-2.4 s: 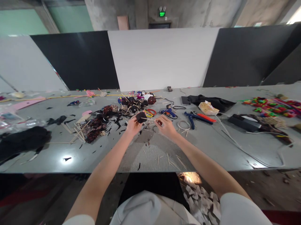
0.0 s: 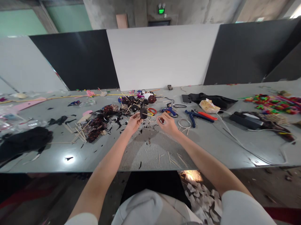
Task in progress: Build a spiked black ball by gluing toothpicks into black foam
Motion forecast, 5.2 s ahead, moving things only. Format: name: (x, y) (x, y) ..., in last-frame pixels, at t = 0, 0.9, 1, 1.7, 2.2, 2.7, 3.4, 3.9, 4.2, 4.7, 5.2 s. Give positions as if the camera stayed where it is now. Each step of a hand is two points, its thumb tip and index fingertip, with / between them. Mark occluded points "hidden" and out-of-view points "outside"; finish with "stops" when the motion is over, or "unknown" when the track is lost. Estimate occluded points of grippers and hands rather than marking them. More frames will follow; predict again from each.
black foam ball with toothpicks: (143, 114) (144, 117) (144, 117) (144, 116) (145, 117) (145, 117) (145, 117) (145, 119) (147, 120) (150, 122) (153, 123)
left hand: (141, 114)/(139, 113) (142, 115)/(142, 115) (142, 115)/(142, 115) (143, 115)/(142, 115) (143, 116)/(143, 116) (144, 116)/(143, 116) (144, 117)/(144, 117) (146, 119)/(145, 121) (146, 120)/(146, 123) (150, 123)/(149, 126) (151, 126)/(151, 127)

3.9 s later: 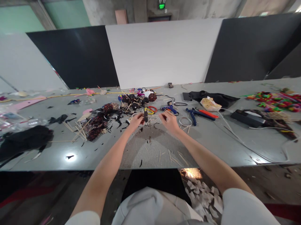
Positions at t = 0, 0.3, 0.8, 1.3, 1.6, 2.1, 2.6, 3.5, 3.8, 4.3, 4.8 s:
black foam ball with toothpicks: (146, 117) (147, 118) (151, 121) (154, 121) (153, 120) stops
left hand: (147, 117)/(146, 119) (147, 118)/(146, 121) (151, 122)/(149, 124) (152, 124)/(151, 125) (151, 124)/(152, 124) (151, 125)/(152, 124) (153, 124)/(149, 126) (153, 123)/(152, 123) stops
right hand: (160, 115)/(161, 120) (160, 115)/(161, 119) (158, 117)/(158, 120) (157, 119)/(157, 122) (158, 118)/(156, 119) stops

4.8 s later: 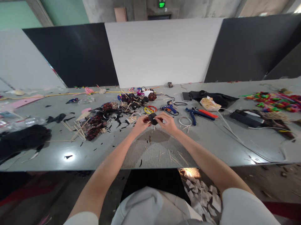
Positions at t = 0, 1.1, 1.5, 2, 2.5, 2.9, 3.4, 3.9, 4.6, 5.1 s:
blue hot glue gun: (169, 109) (169, 109) (169, 109) (169, 108) (173, 102) (175, 104) (167, 110) stops
left hand: (154, 123)/(151, 123) (154, 122)/(151, 123) (154, 123)/(151, 124) (154, 120)/(152, 121) (153, 119)/(151, 121) (153, 119)/(149, 117) (153, 119)/(149, 119) (153, 119)/(151, 119) stops
right hand: (157, 120)/(154, 119) (156, 120)/(155, 119) (155, 120)/(155, 121) (169, 109)/(176, 108) (172, 106)/(176, 104) (171, 109)/(177, 107) (167, 114)/(169, 112) stops

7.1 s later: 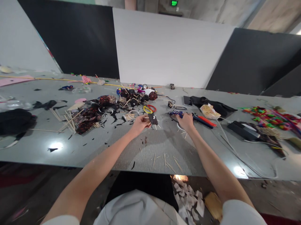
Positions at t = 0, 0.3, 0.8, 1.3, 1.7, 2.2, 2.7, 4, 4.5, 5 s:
black foam ball with toothpicks: (153, 119) (154, 120) (155, 122) (155, 123) stops
left hand: (154, 121)/(152, 122) (156, 122)/(152, 122) (157, 125)/(152, 124) (158, 125)/(152, 124) (158, 125)/(152, 125) (158, 127)/(154, 126) (159, 127)/(155, 127) (157, 129)/(155, 128) stops
right hand: (176, 114)/(180, 115) (164, 116)/(164, 117) (158, 122)/(158, 120) (158, 123)/(157, 121) (160, 122)/(157, 121) (159, 122)/(158, 124) stops

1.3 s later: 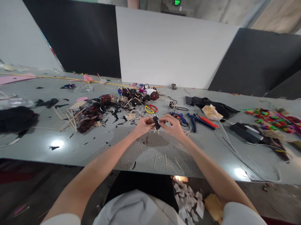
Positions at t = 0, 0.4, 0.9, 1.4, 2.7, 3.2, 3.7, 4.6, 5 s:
left hand: (160, 125)/(154, 124) (160, 126)/(154, 125) (159, 127)/(156, 126) (160, 127)/(157, 128) (158, 129)/(157, 128) (157, 129)/(157, 129) (157, 128)/(157, 129) (153, 122)/(153, 125) (153, 122)/(153, 126)

